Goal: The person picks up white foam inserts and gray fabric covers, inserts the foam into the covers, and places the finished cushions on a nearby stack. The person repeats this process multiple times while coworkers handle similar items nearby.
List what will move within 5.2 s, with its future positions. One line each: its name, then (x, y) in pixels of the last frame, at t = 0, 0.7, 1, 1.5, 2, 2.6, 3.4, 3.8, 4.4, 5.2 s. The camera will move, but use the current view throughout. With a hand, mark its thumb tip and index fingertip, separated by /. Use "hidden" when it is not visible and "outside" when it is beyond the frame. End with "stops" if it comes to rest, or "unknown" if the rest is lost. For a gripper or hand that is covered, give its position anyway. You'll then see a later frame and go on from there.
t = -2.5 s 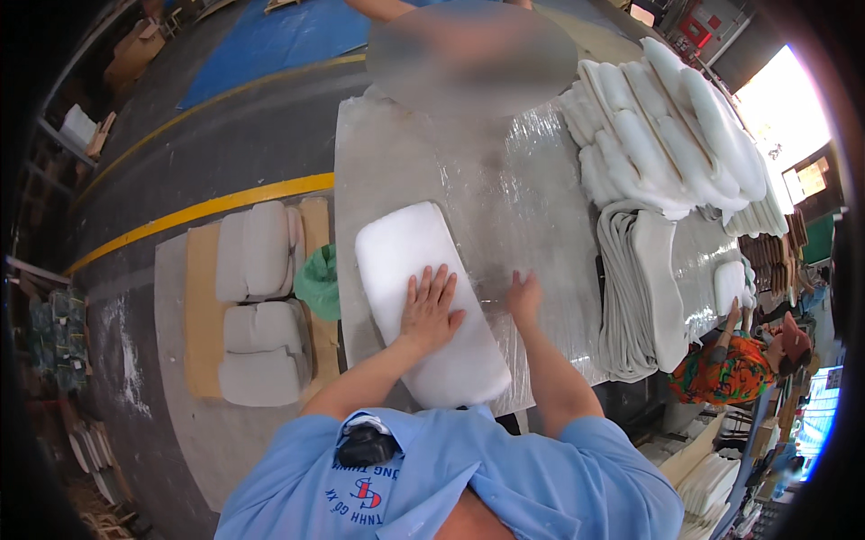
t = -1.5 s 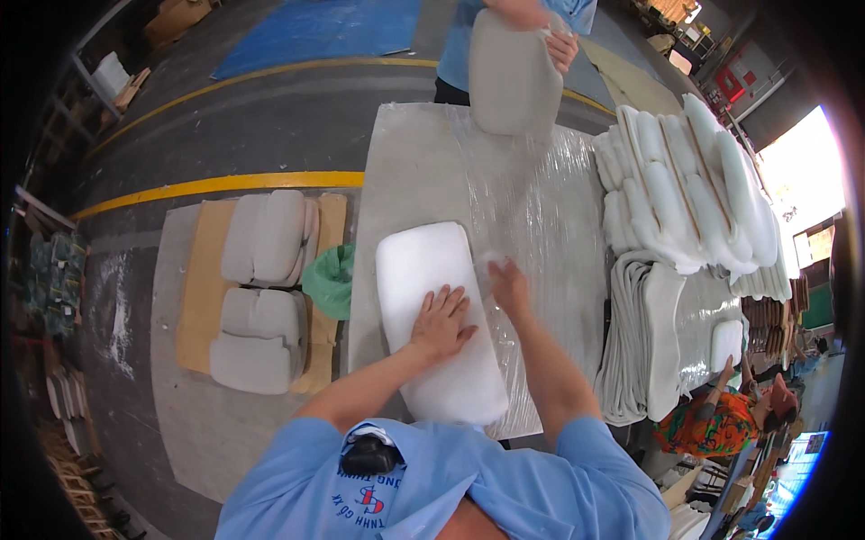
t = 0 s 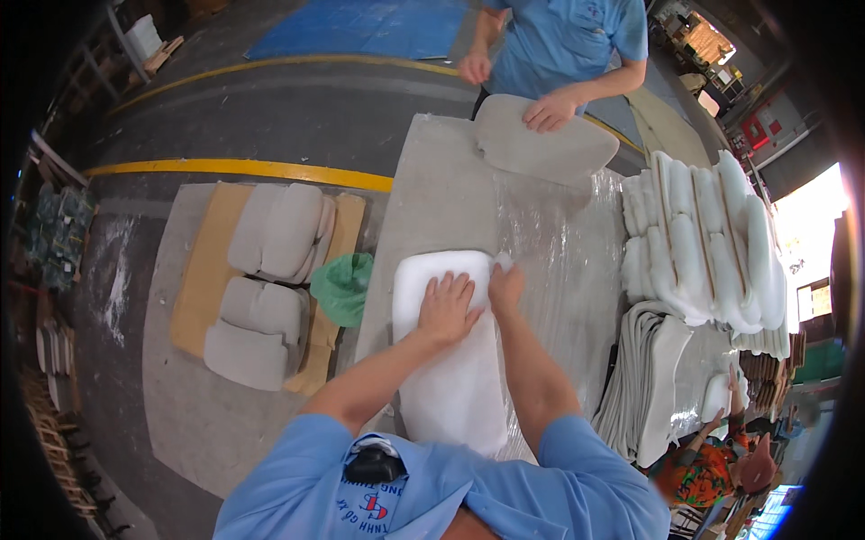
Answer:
white foam insert: (447, 351) (450, 350) (450, 350) (435, 347) (450, 354) (456, 355) (460, 364) (462, 370) stops
small white foam scrap: (503, 259) (481, 248) (515, 242) (503, 243) (525, 371) (513, 390) (493, 376) (484, 433) (490, 473) (506, 485)
left hand: (479, 310)/(474, 275) (473, 274)/(467, 243) (472, 275)/(466, 244) (466, 274)/(460, 245) (469, 274)/(471, 247) (486, 342)/(494, 316) (469, 426)/(482, 392) (474, 424)/(491, 392) (473, 432)/(501, 419) (503, 495)/(524, 468)
right hand: (499, 262)/(506, 263) (478, 251)/(486, 249) (499, 247)/(508, 247) (504, 249)/(508, 262) (517, 376)/(518, 378) (503, 391)/(505, 390) (491, 387)/(497, 378) (486, 440)/(487, 430) (487, 480)/(489, 470) (531, 469)/(519, 440)

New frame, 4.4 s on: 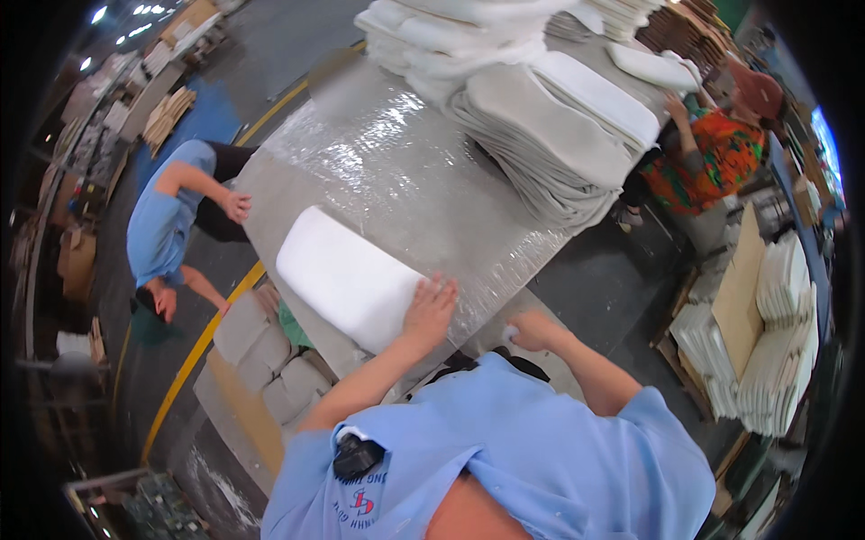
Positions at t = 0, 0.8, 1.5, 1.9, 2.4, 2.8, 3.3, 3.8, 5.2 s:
white foam insert: (355, 281) (362, 282) (366, 278) (370, 277) (368, 272) (367, 277) (360, 280) (366, 282) (400, 314)
small white foam scrap: (511, 332) (499, 326) (307, 341) hidden hidden hidden hidden hidden hidden
left hand: (447, 314)/(454, 283) (502, 337)/(486, 299) (308, 345)/(301, 334) (330, 310)/(333, 301) (333, 305)/(334, 306) (334, 312)/(336, 306) (313, 346)/(316, 342) (424, 361)/(438, 358) (327, 371)/(342, 369)
right hand: (513, 340)/(510, 331) (494, 293)/(477, 284) (359, 280)/(346, 255) (370, 290)/(361, 263) (372, 298)/(364, 269) (371, 297)/(364, 269) (356, 287)/(346, 260) (294, 224)/(297, 212) (480, 252)/(490, 261)

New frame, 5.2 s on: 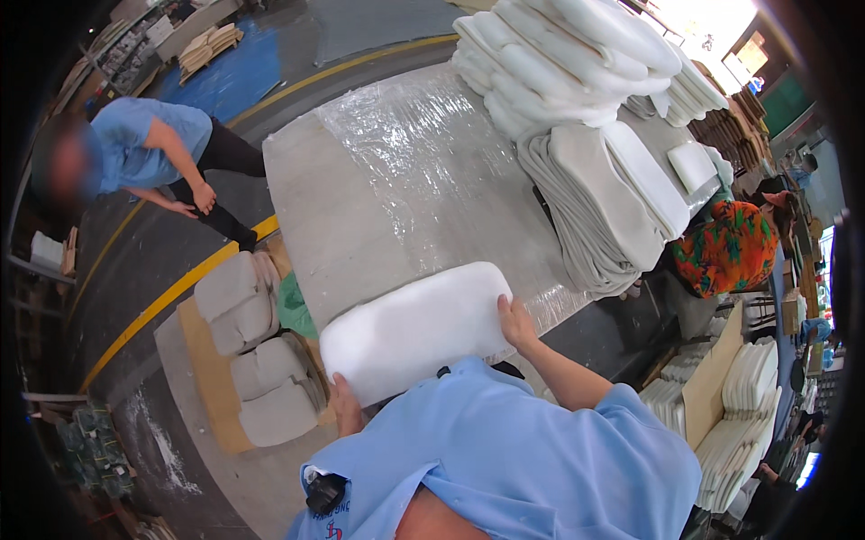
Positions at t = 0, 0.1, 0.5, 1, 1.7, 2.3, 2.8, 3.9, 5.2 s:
white foam insert: (416, 332) (420, 334) (419, 331) (430, 342) (447, 325) (449, 329) (442, 342) (408, 394) (408, 394)
gray fabric cover: (605, 193) (605, 193) (605, 193) (605, 193) (605, 193) (608, 193) (558, 168) (409, 250) (449, 308)
left hand: (324, 371)/(335, 370) (322, 374)/(339, 376) (308, 325)/(323, 332) (317, 354)/(327, 358) (405, 359)/(394, 321) (401, 370)/(397, 335) (406, 376)/(406, 346) (351, 305)/(347, 286) (410, 293)/(409, 277)
right hand: (505, 291)/(506, 299) (510, 288)/(505, 302) (496, 257)/(491, 266) (540, 298)/(520, 299) (561, 243)/(562, 237) (572, 181)/(574, 177) (609, 179)/(603, 172) (490, 236)/(479, 221) (465, 284)/(438, 248)

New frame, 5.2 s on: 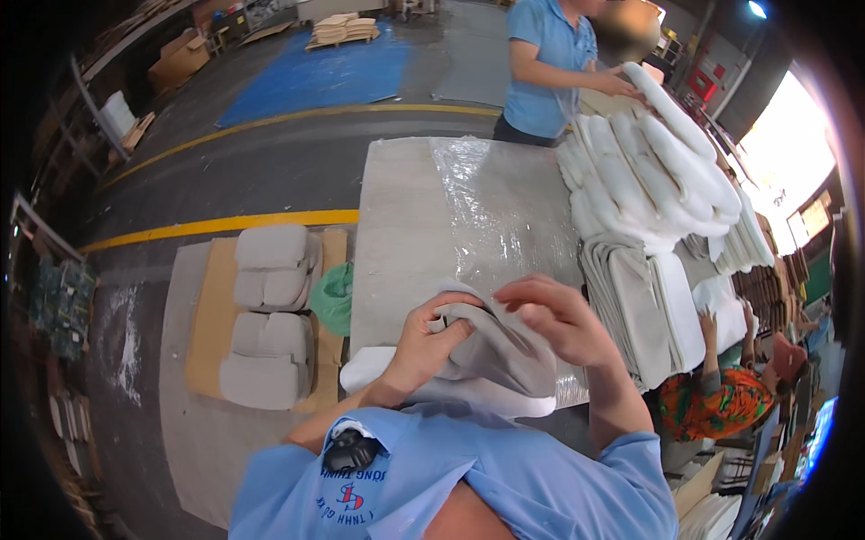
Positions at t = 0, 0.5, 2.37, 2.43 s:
gray fabric cover: (497, 344) (489, 360) (479, 333) (480, 329)
left hand: (469, 320)/(473, 307) (457, 330)/(460, 314) (429, 341)/(469, 315) (435, 344)/(476, 317)
right hand: (526, 325)/(514, 291) (476, 345)/(479, 316) (549, 307)/(543, 297) (543, 313)/(538, 300)

